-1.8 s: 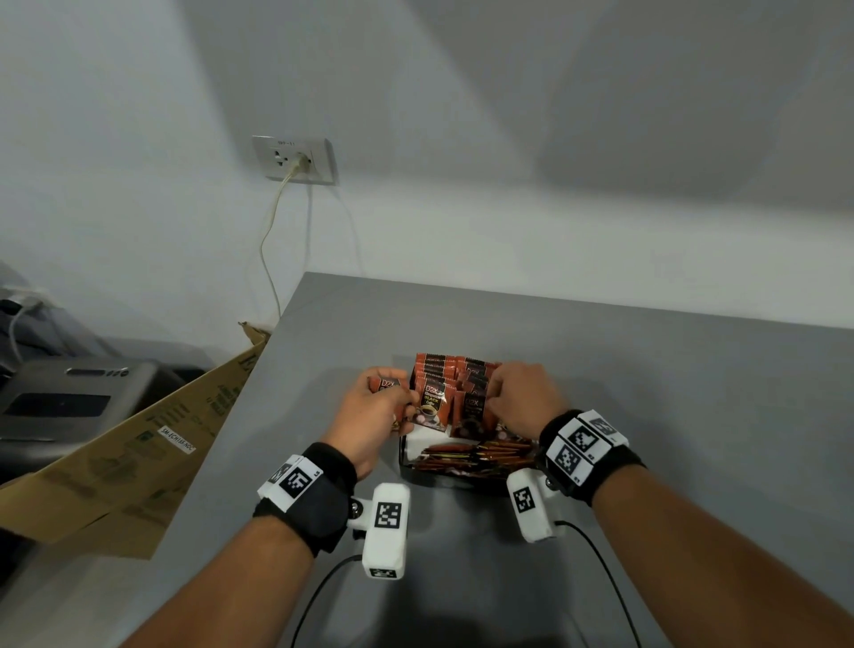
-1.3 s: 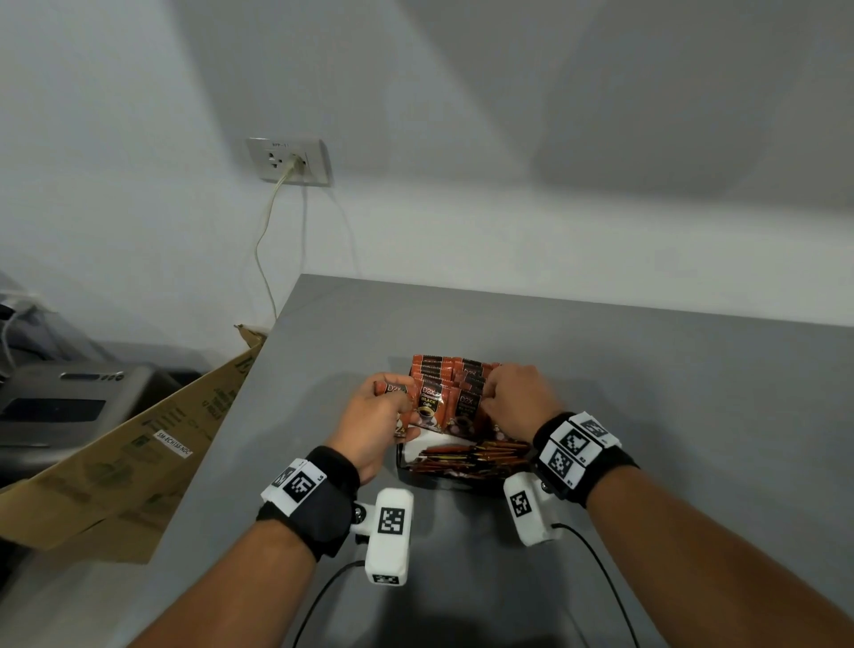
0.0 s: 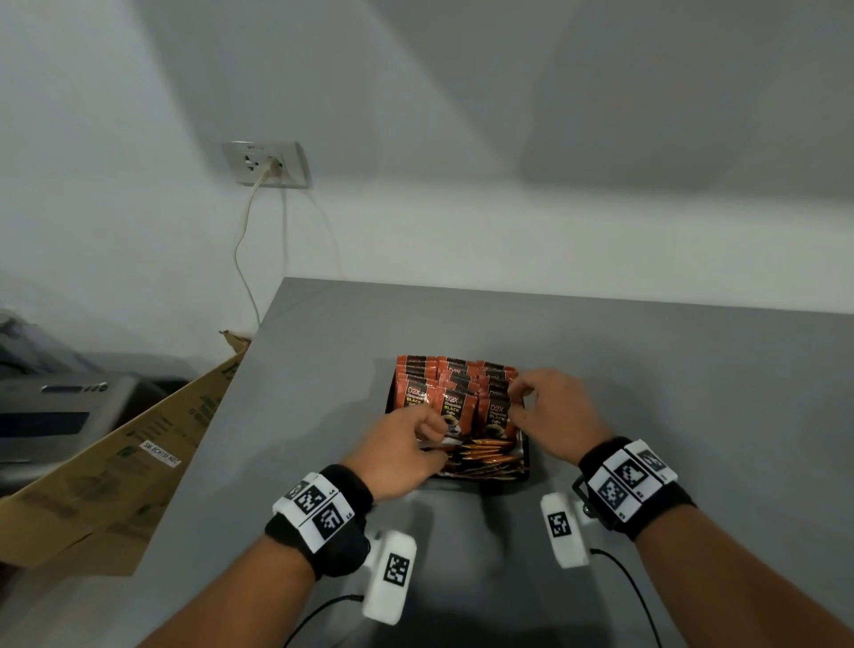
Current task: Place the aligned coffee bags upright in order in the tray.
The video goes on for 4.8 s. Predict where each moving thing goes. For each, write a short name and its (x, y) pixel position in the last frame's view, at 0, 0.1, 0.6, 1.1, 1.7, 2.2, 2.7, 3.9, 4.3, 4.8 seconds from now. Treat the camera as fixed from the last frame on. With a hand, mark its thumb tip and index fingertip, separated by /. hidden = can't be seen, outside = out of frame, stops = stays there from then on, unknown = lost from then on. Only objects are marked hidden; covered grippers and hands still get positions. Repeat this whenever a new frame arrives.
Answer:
stack of red coffee sachets: (478, 452) (478, 452) (464, 451) (464, 438) (461, 441) (461, 442) (459, 438) (442, 387) (459, 391) (464, 368)
left hand: (445, 452)/(449, 429) (449, 460)/(450, 437) (440, 463)/(452, 444) (441, 461)/(451, 443) (439, 458)/(449, 447) (439, 457)/(448, 445) (440, 458)/(448, 443) (451, 378)/(470, 349) (471, 392)/(484, 360) (434, 333)/(466, 357)
right hand: (513, 407)/(508, 398) (499, 418)/(497, 411) (481, 450)/(478, 435) (485, 439)/(473, 422) (479, 447)/(474, 437) (487, 433)/(475, 449) (485, 438)/(472, 445) (449, 411)/(469, 349) (451, 438)/(437, 360) (488, 381)/(472, 367)

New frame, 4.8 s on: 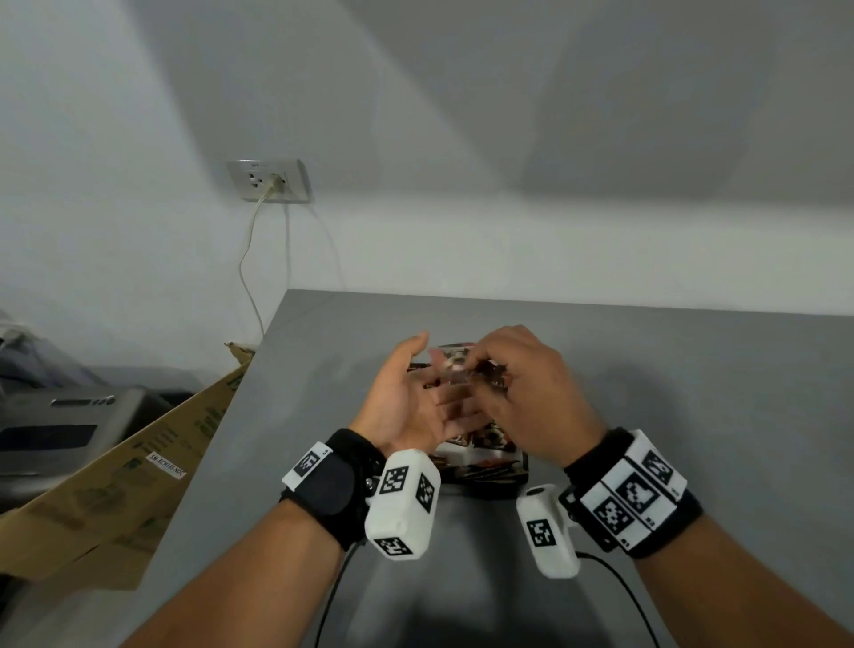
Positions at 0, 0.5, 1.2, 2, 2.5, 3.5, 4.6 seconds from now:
stack of red coffee sachets: (460, 373) (449, 374) (461, 380) (426, 392) (439, 382) (415, 391) (357, 413)
left hand: (431, 339)/(463, 362) (469, 398)/(445, 342) (449, 382)/(438, 342) (435, 397)/(416, 343) (422, 356)/(455, 355) (431, 388)/(426, 344) (360, 412)/(367, 383)
right hand: (484, 385)/(468, 371) (468, 355)/(472, 344) (488, 363)/(471, 362) (523, 361)/(506, 353) (458, 375)/(452, 344) (420, 373)/(420, 328) (436, 404)/(427, 398)

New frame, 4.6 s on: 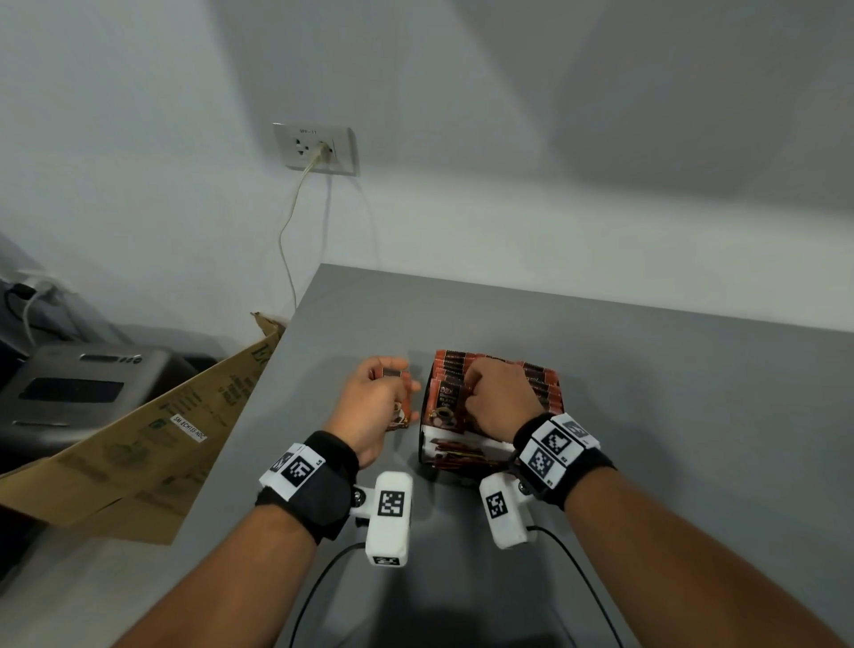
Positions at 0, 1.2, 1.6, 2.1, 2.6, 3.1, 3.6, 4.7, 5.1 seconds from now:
stack of red coffee sachets: (398, 398) (391, 396) (426, 393) (416, 388) (419, 396) (507, 384) (538, 424) (542, 411) hidden
left hand: (401, 398)/(409, 368) (405, 386)/(404, 366) (438, 402)/(427, 368) (430, 387)/(439, 372) (433, 407)/(436, 380) (483, 408)/(480, 375) (441, 421)/(454, 395) (439, 432)/(452, 432) (469, 455)/(471, 448)
right hand: (475, 395)/(466, 388) (469, 394)/(454, 394) (467, 376)/(459, 370) (525, 396)/(514, 396) (514, 402)/(501, 398) (530, 383)/(525, 373) (557, 421)/(544, 415) (537, 453)/(521, 445) (529, 436)/(517, 436)

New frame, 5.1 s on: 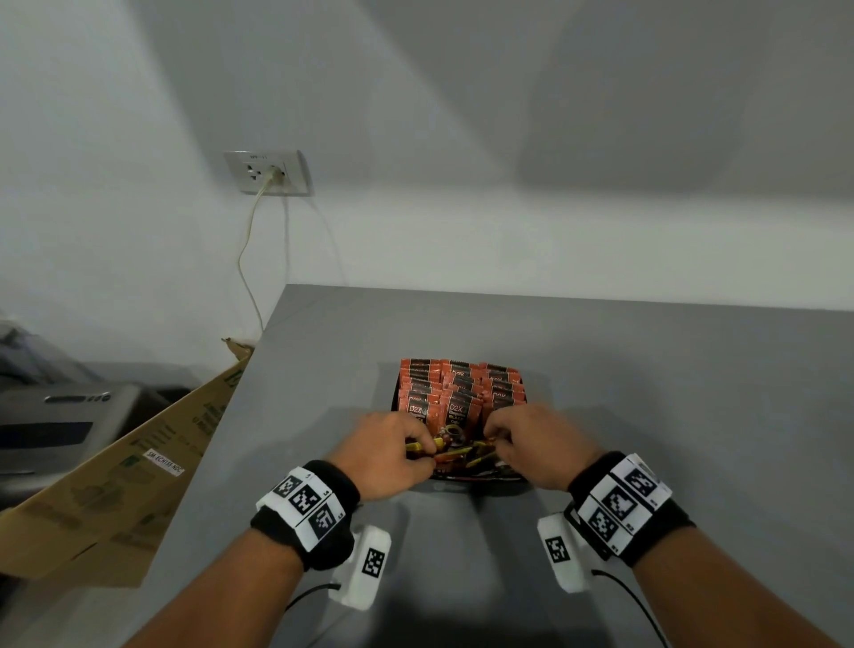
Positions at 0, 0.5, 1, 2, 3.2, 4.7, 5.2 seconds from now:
bunch of orange-red coffee sachets: (427, 445) (435, 449) (429, 431) (432, 436) (432, 383) (431, 383) (434, 395)
bunch of orange-red coffee sachets: (482, 456) (488, 452) (481, 449) (488, 439) (470, 375) (491, 379) (498, 363)
left hand: (434, 459)/(437, 452) (431, 448)/(430, 454) (417, 427)/(419, 431) (421, 433)/(422, 442) (451, 372)/(458, 351) (446, 389)/(448, 355) (441, 350)/(459, 370)
right hand: (492, 435)/(482, 436) (491, 459)/(478, 443) (498, 441)/(490, 444) (506, 430)/(504, 430) (450, 379)/(450, 358) (489, 373)/(492, 351) (491, 371)/(486, 353)

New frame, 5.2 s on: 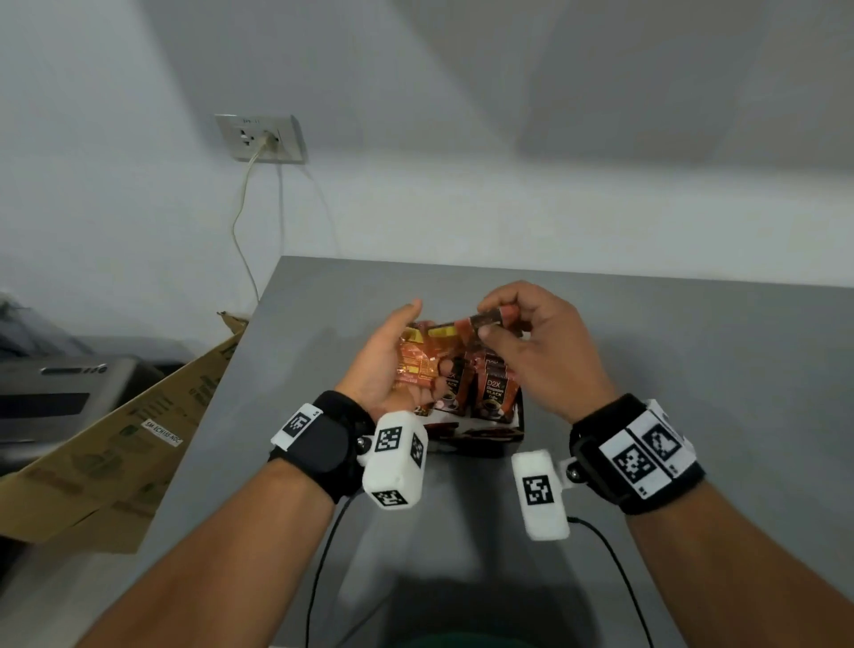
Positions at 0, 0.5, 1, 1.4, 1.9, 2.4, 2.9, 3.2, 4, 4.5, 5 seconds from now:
bunch of orange-red coffee sachets: (427, 355) (424, 343) (427, 346) (407, 339) (433, 348) (418, 367) (415, 347) (420, 350) (438, 353) (443, 353) (433, 348)
bunch of orange-red coffee sachets: (490, 322) (483, 359) (485, 342) (482, 364) (503, 332) (489, 335) (484, 351) (510, 352) (461, 349) hidden hidden
left hand: (434, 310)/(452, 332) (455, 360)/(445, 312) (454, 353)/(453, 328) (431, 354)/(427, 323) (439, 351)/(438, 328) (434, 321)/(439, 336) (434, 346)/(427, 320) (420, 349)/(430, 338) (426, 325)/(464, 337) (464, 356)/(467, 316) (459, 356)/(452, 303)
right hand: (483, 330)/(478, 312) (475, 351)/(476, 345) (477, 333)/(480, 327) (473, 365)/(468, 355) (502, 314)/(498, 302) (476, 331)/(479, 328) (480, 336)/(480, 332) (513, 347)/(509, 325) (466, 353)/(477, 321) (435, 415)/(426, 313) (453, 332)/(441, 306)

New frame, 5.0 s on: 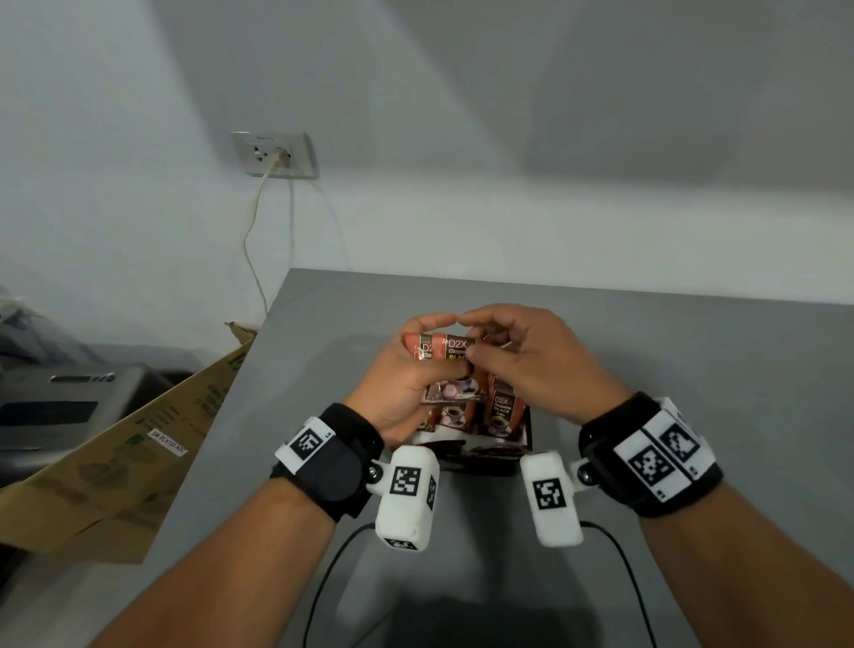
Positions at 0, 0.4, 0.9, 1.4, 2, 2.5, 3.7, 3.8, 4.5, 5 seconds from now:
bunch of orange-red coffee sachets: (443, 366) (398, 368) (404, 381) (434, 385) (389, 378) (395, 381) (369, 389) (370, 389) (365, 382) (381, 392)
left hand: (468, 375)/(461, 321) (417, 354)/(412, 330) (421, 369)/(419, 350) (445, 401)/(449, 360) (407, 373)/(407, 358) (408, 387)/(411, 365) (376, 396)/(382, 369) (379, 399)/(389, 372) (368, 387)/(381, 361) (383, 398)/(383, 375)
right hand: (463, 351)/(452, 325) (514, 391)/(503, 376) (516, 411)/(501, 400) (484, 375)/(481, 363) (469, 397)/(459, 391) (477, 388)/(456, 387) (443, 387)/(421, 391) (445, 385)/(423, 389) (437, 385)/(426, 381) (434, 398)/(416, 392)

